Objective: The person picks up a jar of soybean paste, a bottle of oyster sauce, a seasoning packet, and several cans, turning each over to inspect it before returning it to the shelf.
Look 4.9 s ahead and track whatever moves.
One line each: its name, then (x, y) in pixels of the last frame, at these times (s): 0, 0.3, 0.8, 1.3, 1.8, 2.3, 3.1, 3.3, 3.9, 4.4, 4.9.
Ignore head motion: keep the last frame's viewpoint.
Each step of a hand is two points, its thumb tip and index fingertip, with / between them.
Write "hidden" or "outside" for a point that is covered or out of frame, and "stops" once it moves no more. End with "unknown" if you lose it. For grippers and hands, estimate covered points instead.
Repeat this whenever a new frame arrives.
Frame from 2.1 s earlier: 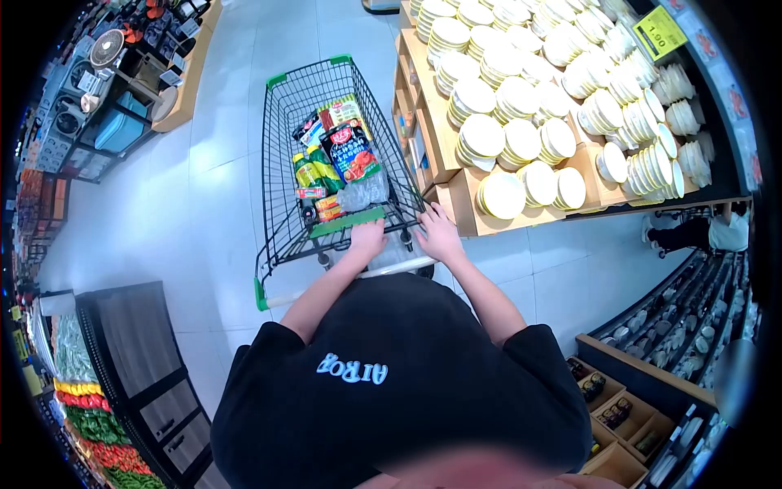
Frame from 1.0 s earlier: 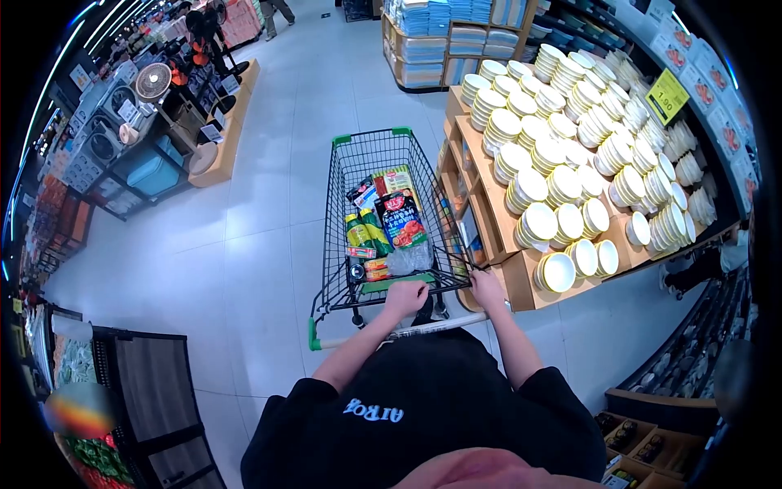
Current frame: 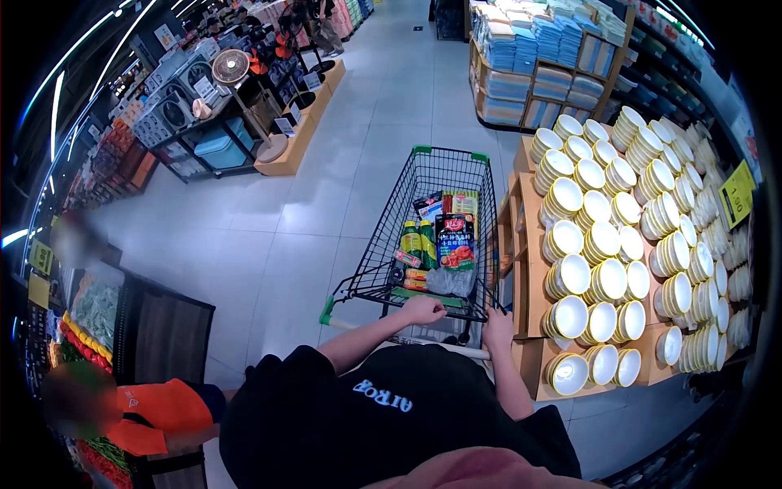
black wire shopping cart with green trim: (436, 241) (432, 243) (420, 252) (414, 246) (418, 237) (418, 232) (416, 233) (417, 234) (408, 242) (402, 247) (405, 250)
left hand: (443, 314)/(439, 311) (443, 314)/(438, 311) (438, 324)/(435, 321) (433, 322)/(431, 320) (429, 316)/(429, 314) (420, 314)/(415, 308) (403, 310)/(401, 301) (403, 314)/(400, 305) (397, 318)/(395, 314) (390, 331)/(389, 324) (390, 325)/(382, 320)
right hand: (492, 319)/(489, 314) (490, 321)/(487, 314) (486, 331)/(484, 326) (482, 327)/(480, 323) (476, 319)/(478, 317) (445, 305)/(450, 301) (431, 309)/(441, 304) (434, 306)/(445, 307) (440, 305)/(450, 314) (441, 316)/(444, 322) (450, 306)/(446, 316)

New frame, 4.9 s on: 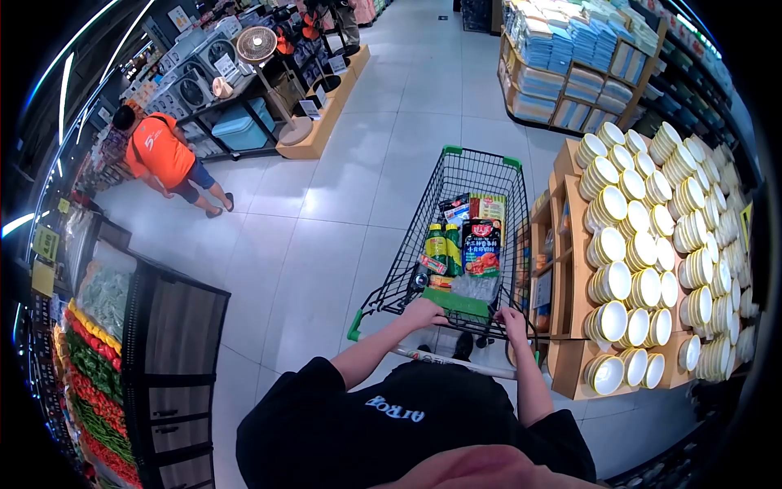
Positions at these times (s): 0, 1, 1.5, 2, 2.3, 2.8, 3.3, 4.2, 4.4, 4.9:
glass jar of soybean paste with black lid: (420, 278) (420, 278) (423, 281) (422, 274) (420, 276) (422, 271) (428, 269) (462, 333) (461, 345) (454, 346)
left hand: (445, 324)/(436, 319) (444, 338)/(439, 328) (423, 288)/(418, 282) (436, 284)/(422, 270) (432, 293)/(422, 279) (432, 286)/(425, 269) (428, 283)/(424, 261) (461, 353)/(461, 313) (454, 371)/(468, 333) (456, 364)/(465, 336)
right hand: (502, 306)/(496, 315) (498, 319)/(499, 325) (493, 328)/(496, 330) (495, 326)/(497, 328) (496, 326)/(497, 327) (495, 321)/(496, 323) (488, 314)/(496, 308) (448, 360)/(461, 324) (447, 378)/(455, 344) (435, 383)/(460, 336)

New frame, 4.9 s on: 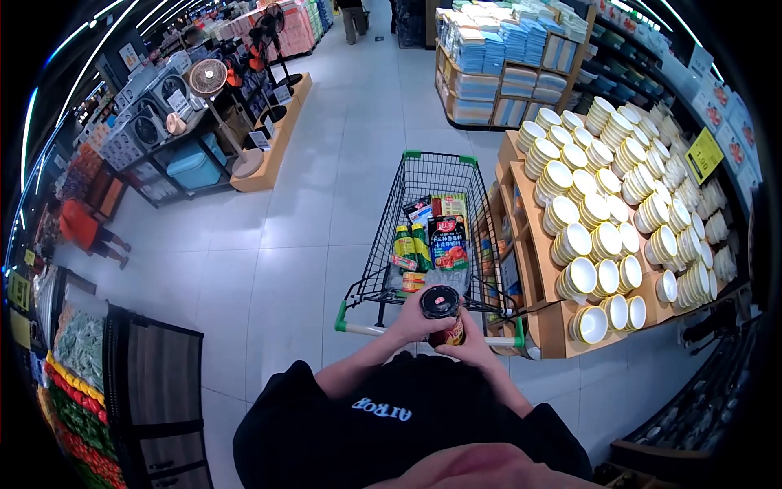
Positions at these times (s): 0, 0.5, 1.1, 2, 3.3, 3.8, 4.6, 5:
glass jar of soybean paste with black lid: (444, 314) (492, 333) (530, 327) (553, 329) (545, 340) (547, 345) (553, 328) (552, 320)
left hand: (451, 322)/(453, 296) (499, 335)/(498, 311) (539, 316)/(540, 296) (538, 354)/(534, 289) (550, 356)/(547, 298) (530, 314)/(560, 291) (524, 291)/(554, 289) (530, 294)/(548, 289)
right hand: (436, 349)/(447, 303) (481, 364)/(485, 322) (514, 359)/(527, 316) (573, 342)/(525, 323) (508, 367)/(545, 324) (502, 386)/(559, 331) (509, 358)/(574, 331) (519, 342)/(577, 324)

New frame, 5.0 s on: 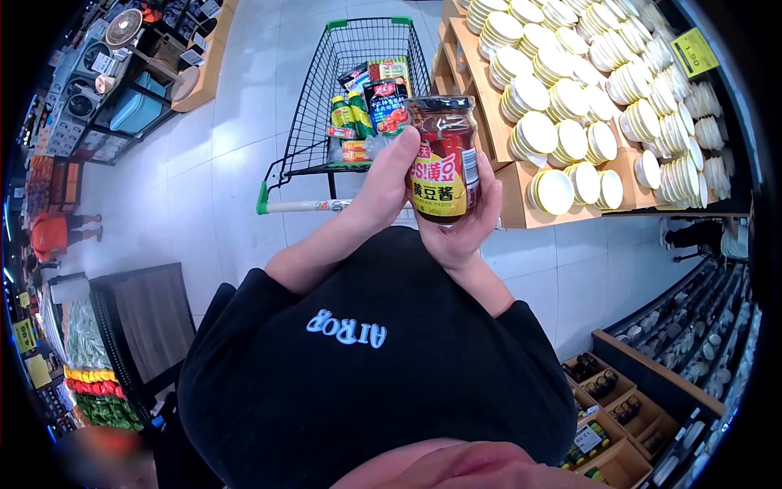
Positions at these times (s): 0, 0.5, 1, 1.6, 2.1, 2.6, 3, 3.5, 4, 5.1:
black wire shopping cart with green trim: (365, 108) (365, 108) (365, 108) (365, 108) (365, 108) (365, 108) (377, 109) (377, 123) (377, 159) (361, 314)
glass jar of soybean paste with black lid: (444, 160) (419, 155) (417, 151) (422, 160) (450, 187) (472, 210) (465, 212) (452, 242) (425, 284) (418, 426)
left hand: (403, 125)/(448, 123) (376, 109)/(445, 118) (375, 115)/(439, 123) (387, 138)/(436, 132) (429, 158)/(440, 143) (457, 194)/(458, 169) (418, 214)/(403, 205) (412, 226)/(406, 213) (400, 274)/(402, 268) (398, 417)/(394, 401)
right hand: (419, 197)/(492, 169) (419, 194)/(438, 181) (421, 194)/(406, 174) (439, 193)/(468, 131) (434, 200)/(451, 161) (465, 213)/(462, 187) (456, 214)/(454, 200) (441, 243)/(444, 229) (410, 287)/(426, 266) (409, 429)/(419, 416)

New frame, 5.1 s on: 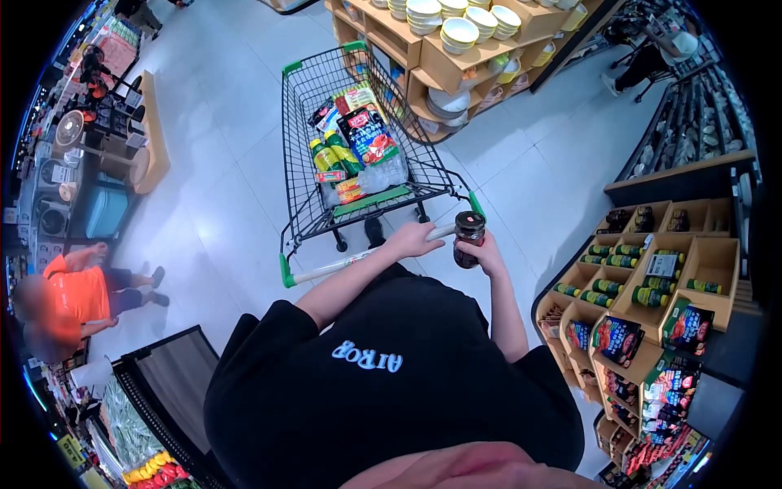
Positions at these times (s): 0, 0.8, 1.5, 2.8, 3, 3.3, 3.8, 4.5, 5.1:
black wire shopping cart with green trim: (354, 152) (396, 214) (424, 244) (546, 209) (563, 195) (583, 177) (603, 152) (619, 141) (635, 138)
glass jar of soybean paste with black lid: (468, 240) (502, 304) (490, 358) (584, 323) (602, 293) (622, 263) (642, 223) (653, 184) (686, 195)
left hand: (443, 247)/(431, 236) (411, 299)/(413, 296) (420, 334)/(424, 330) (526, 263)/(517, 266) (551, 237)/(541, 240) (577, 209)/(566, 213) (600, 174)/(590, 173) (620, 128)/(612, 138) (642, 170)/(636, 165)
right hand: (459, 245)/(462, 230) (504, 303)/(497, 291) (484, 358)/(487, 345) (575, 316)/(585, 318) (593, 287)/(603, 290) (616, 257)/(624, 262) (637, 215)/(642, 222) (652, 178)/(651, 180) (690, 197)/(685, 193)

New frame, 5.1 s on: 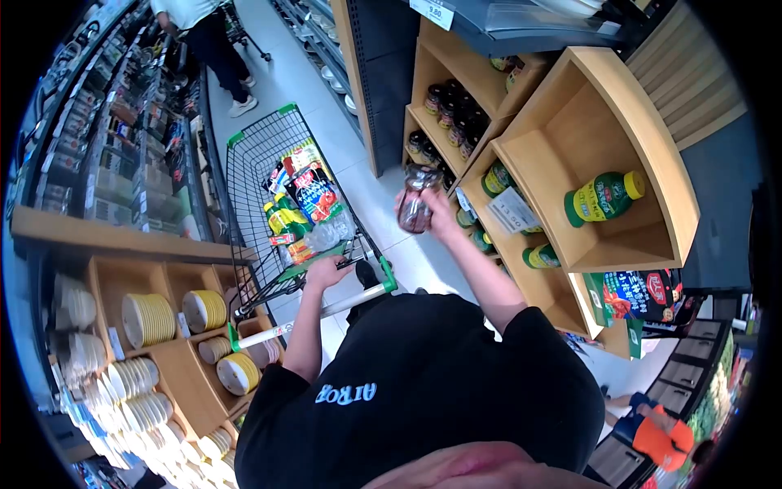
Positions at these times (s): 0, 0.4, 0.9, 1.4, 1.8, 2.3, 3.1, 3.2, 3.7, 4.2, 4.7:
black wire shopping cart with green trim: (297, 210) (302, 185) (311, 164) (315, 156) (311, 155) (310, 167) (337, 212) (343, 221) (375, 264) (378, 287) (386, 300)
glass jar of soybean paste with black lid: (418, 199) (460, 134) (483, 82) (481, 69) (478, 62) (478, 62) (478, 62) (478, 62) hidden hidden hidden
left hand: (353, 269)/(344, 262) (356, 244)/(352, 232) (360, 226)/(355, 213) (366, 213)/(358, 201) (368, 215)/(361, 204) (363, 221)/(360, 214) (392, 271)/(382, 255) (398, 279)/(385, 262) (434, 317)/(420, 302) (444, 337)/(436, 326) (420, 315)/(420, 314)
right hand: (424, 190)/(411, 182) (452, 134)/(464, 121) (478, 76)/(488, 73) (475, 60)/(489, 55) (457, 81)/(477, 69) (353, 216)/(358, 217) (403, 280)/(400, 269) (413, 290)/(412, 284) (453, 328)/(453, 327) (465, 350)/(470, 348) (463, 356)/(468, 355)

